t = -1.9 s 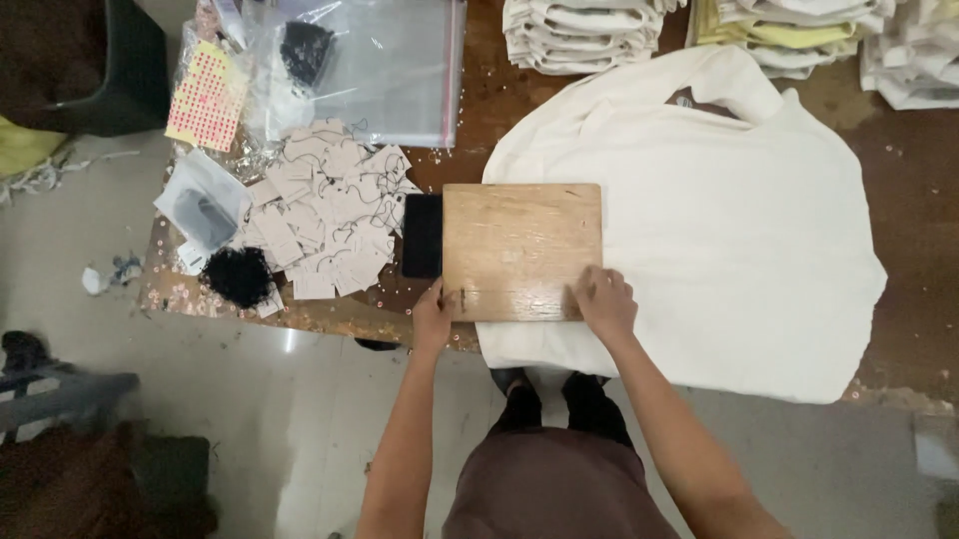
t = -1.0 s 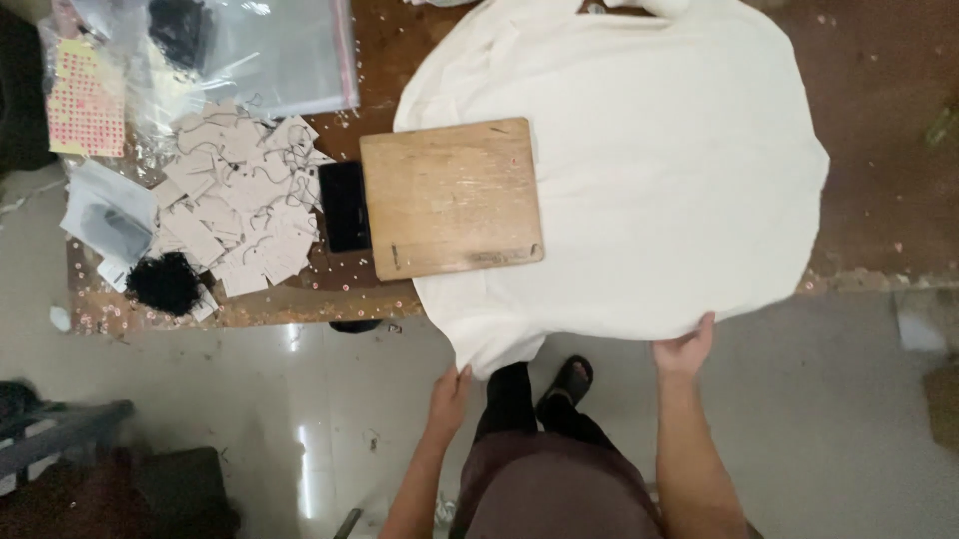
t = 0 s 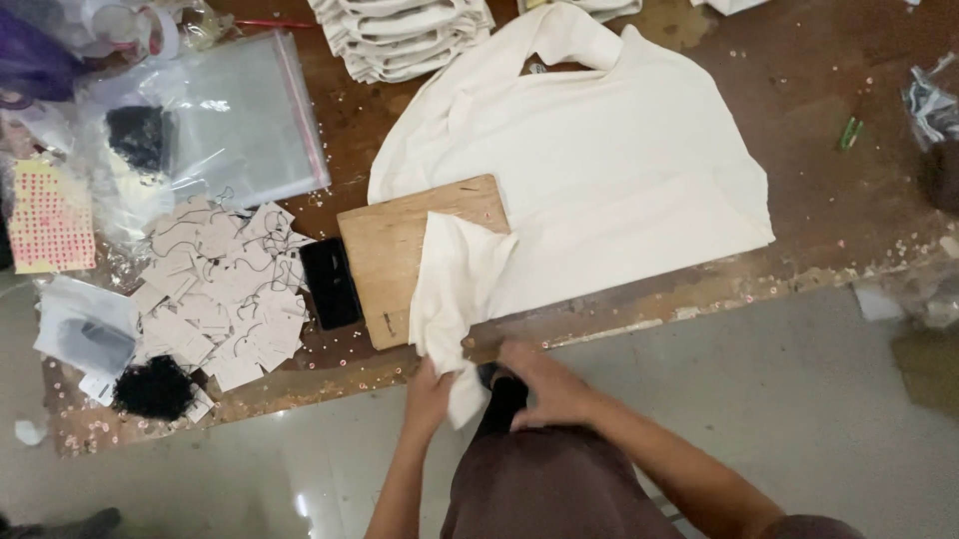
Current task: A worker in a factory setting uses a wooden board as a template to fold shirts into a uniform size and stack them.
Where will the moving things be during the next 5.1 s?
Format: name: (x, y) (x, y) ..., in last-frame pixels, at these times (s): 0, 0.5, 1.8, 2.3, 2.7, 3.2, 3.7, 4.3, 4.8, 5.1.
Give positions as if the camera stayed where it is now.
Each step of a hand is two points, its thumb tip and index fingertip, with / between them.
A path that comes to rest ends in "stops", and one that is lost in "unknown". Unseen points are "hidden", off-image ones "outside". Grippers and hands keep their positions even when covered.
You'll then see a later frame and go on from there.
white long-sleeved shirt: (577, 180) (564, 179) (570, 218) (566, 221) stops
left hand: (456, 370)/(446, 346) (473, 303)/(467, 280) (429, 258)/(425, 248) (428, 266)/(426, 257) (476, 298)/(490, 291) (436, 287)/(440, 286) (525, 269)/(509, 234) (715, 214)/(719, 192) (786, 270)/(759, 226) (771, 240)/(753, 218)
right hand: (500, 430)/(492, 352) (627, 175)/(628, 135) (697, 177)/(693, 160) (529, 109)/(528, 104) (527, 408)/(500, 413) (481, 233)/(483, 191) (480, 208)/(478, 180) (751, 147)/(754, 118) (737, 154)/(734, 123) (700, 156)/(689, 158)

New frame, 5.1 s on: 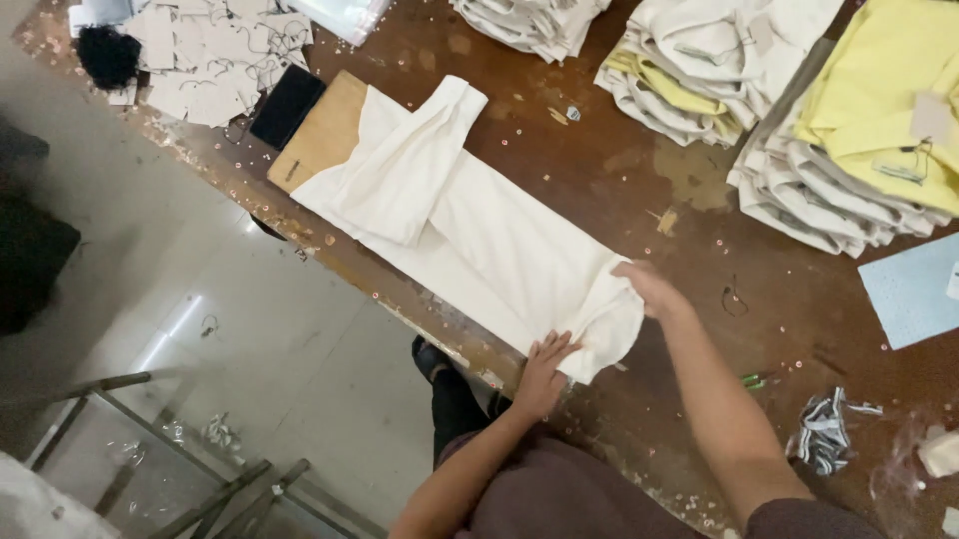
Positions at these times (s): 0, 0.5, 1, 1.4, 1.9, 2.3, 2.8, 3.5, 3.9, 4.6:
wooden folding board: (324, 132) (324, 132) (324, 132) (324, 132) (411, 212) (421, 263) (510, 271) (609, 251) stops
white long-sleeved shirt: (477, 232) (449, 221) (390, 183) (347, 156) (356, 147) (370, 189) (388, 186) (348, 129) (340, 91) (340, 91)
left hand: (570, 364)/(582, 342) (537, 359)/(514, 320) (343, 208)/(357, 209) (265, 169)/(262, 188) (298, 222)/(296, 234) (339, 257)/(341, 260) (362, 258)/(347, 261) (293, 161)/(294, 168) (206, 9)/outside outside
right hand: (607, 273)/(605, 273) (574, 305)/(548, 283) (363, 142)/(360, 146) (333, 70)/(331, 44) (388, 87)/(395, 62) (439, 197)/(438, 184) (537, 308)/(539, 305) (317, 155)/(345, 128) (311, 118)/(338, 96) (361, 156)/(377, 127)

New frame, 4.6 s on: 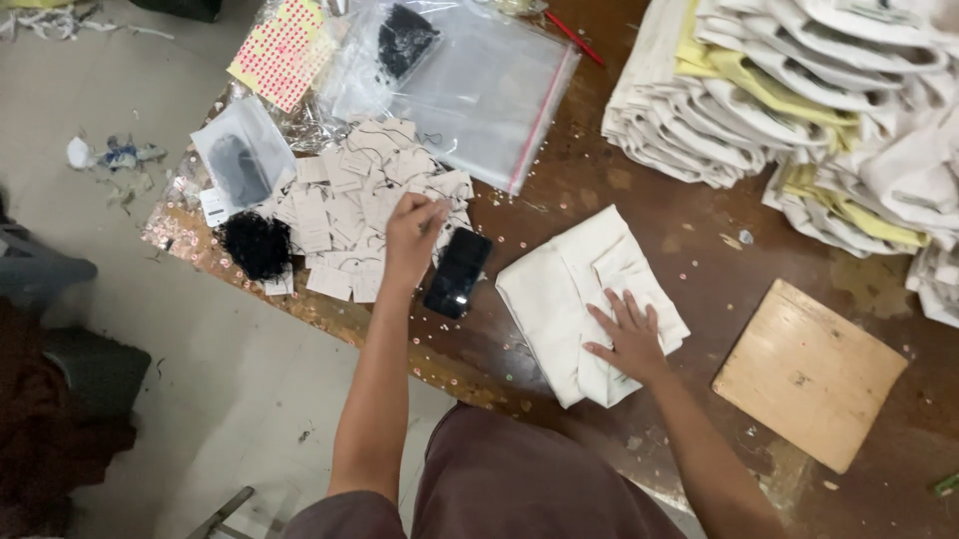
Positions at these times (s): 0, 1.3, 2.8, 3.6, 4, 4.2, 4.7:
white long-sleeved shirt: (589, 304) (594, 305) (616, 326) (623, 323) (622, 323) (620, 316) (632, 280)
paper hang tag with string: (430, 207) (705, 429) hidden hidden hidden (653, 425) (608, 310)
left hand: (445, 211)/(448, 206) (626, 391)/(627, 384) (663, 382)/(649, 352) (675, 405)/(679, 380) (655, 379)/(645, 360) (632, 388)/(612, 348) (592, 339)/(549, 320)
right hand: (584, 346)/(588, 308) (654, 397)/(647, 393) (660, 416)/(662, 413) (659, 394)/(652, 391) (666, 404)/(684, 396) (663, 435)/(661, 427) (679, 279)/(709, 273)

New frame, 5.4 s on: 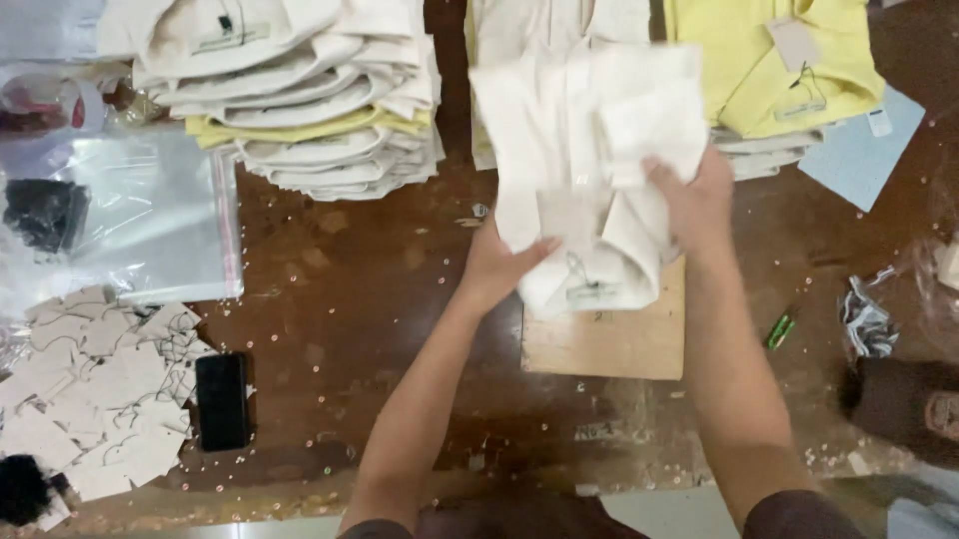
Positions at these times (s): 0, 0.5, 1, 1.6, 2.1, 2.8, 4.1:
white long-sleeved shirt: (587, 168) (565, 47) (561, 72) stops
paper hang tag with string: (566, 219) (537, 66) hidden hidden hidden hidden hidden
left hand: (561, 248)/(517, 194) (512, 117)/(489, 108) (425, 501)/(414, 470) outside outside outside outside
right hand: (645, 160)/(666, 140) (661, 70)/(665, 55) (448, 489)/(416, 463) outside outside outside outside

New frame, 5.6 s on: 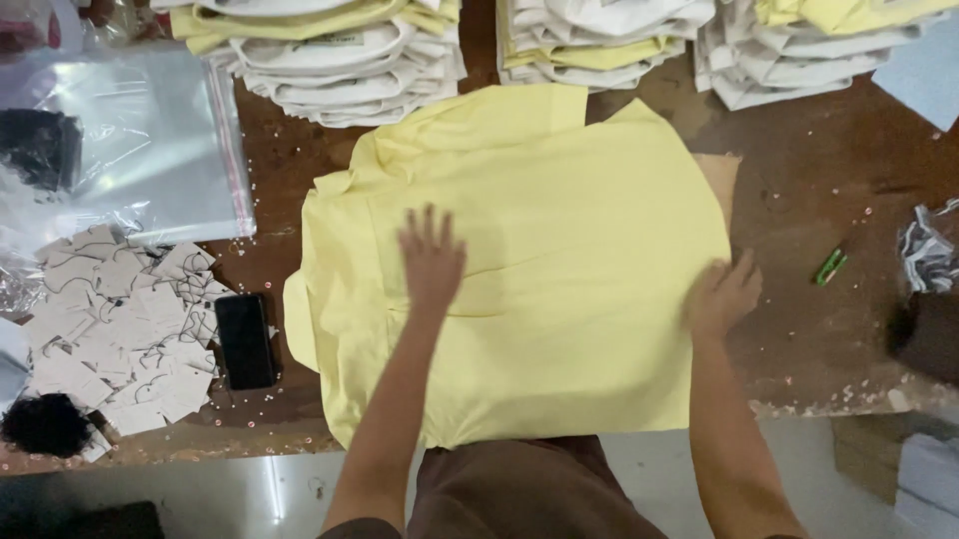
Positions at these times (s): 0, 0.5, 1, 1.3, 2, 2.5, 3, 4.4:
wooden folding board: (719, 187) (741, 206) (721, 242) (367, 332) (296, 325) stops
yellow long-sleeved shirt: (517, 277) (517, 277) (475, 304) (495, 313) (495, 313) (516, 375) (515, 319) (516, 247)
left hand: (464, 244)/(453, 216) (574, 289)/(568, 248) (350, 404)/(341, 389) (258, 420)/(253, 399) (337, 479)/(325, 458) outside/(351, 525) (296, 390)/(264, 361) (346, 234)/(325, 226)
right hand: (715, 261)/(735, 247) (798, 240)/(798, 231) (762, 321)/(767, 322) (446, 336)/(456, 327) (617, 467)/(625, 459) (616, 478)/(621, 464) (553, 417)/(571, 392) (639, 201)/(644, 180)

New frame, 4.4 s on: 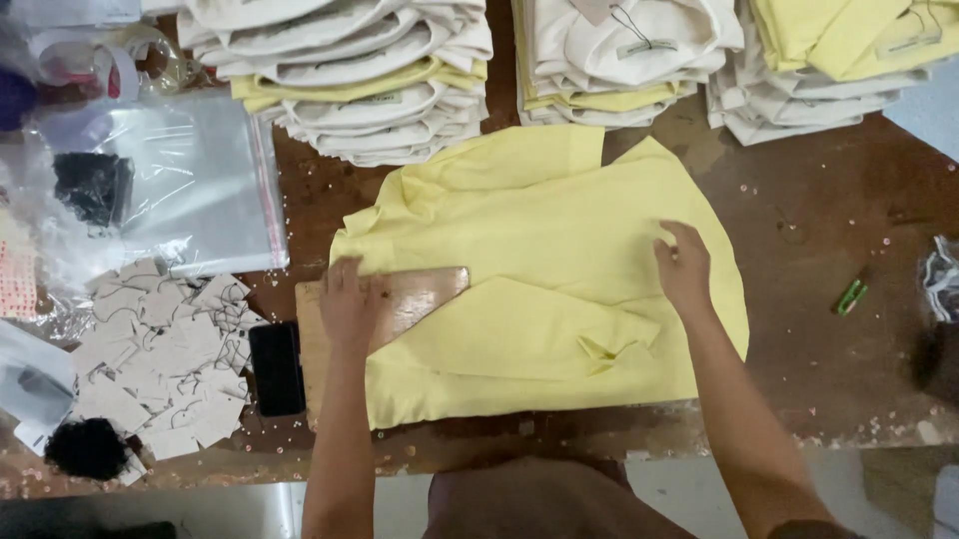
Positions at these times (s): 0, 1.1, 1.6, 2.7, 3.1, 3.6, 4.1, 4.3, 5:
yellow long-sleeved shirt: (539, 284) (532, 341) (514, 373) (524, 352) (542, 345) (542, 336) (533, 337) (525, 334) (480, 356)
left hand: (379, 273)/(359, 265) (391, 361)/(375, 342) (359, 380)/(374, 355) (487, 404)/(492, 393) (629, 370)/(626, 364) (665, 343)/(666, 328) (735, 407)/(722, 370) (716, 402)/(712, 369) (656, 448)/(598, 422)
right hand: (660, 242)/(665, 222) (444, 223)/(473, 230) (440, 504)/(438, 464) (598, 371)/(602, 367) (660, 359)/(664, 348) (710, 314)/(704, 306) (710, 300)/(716, 276) (689, 284)/(683, 274) (623, 354)/(611, 356)

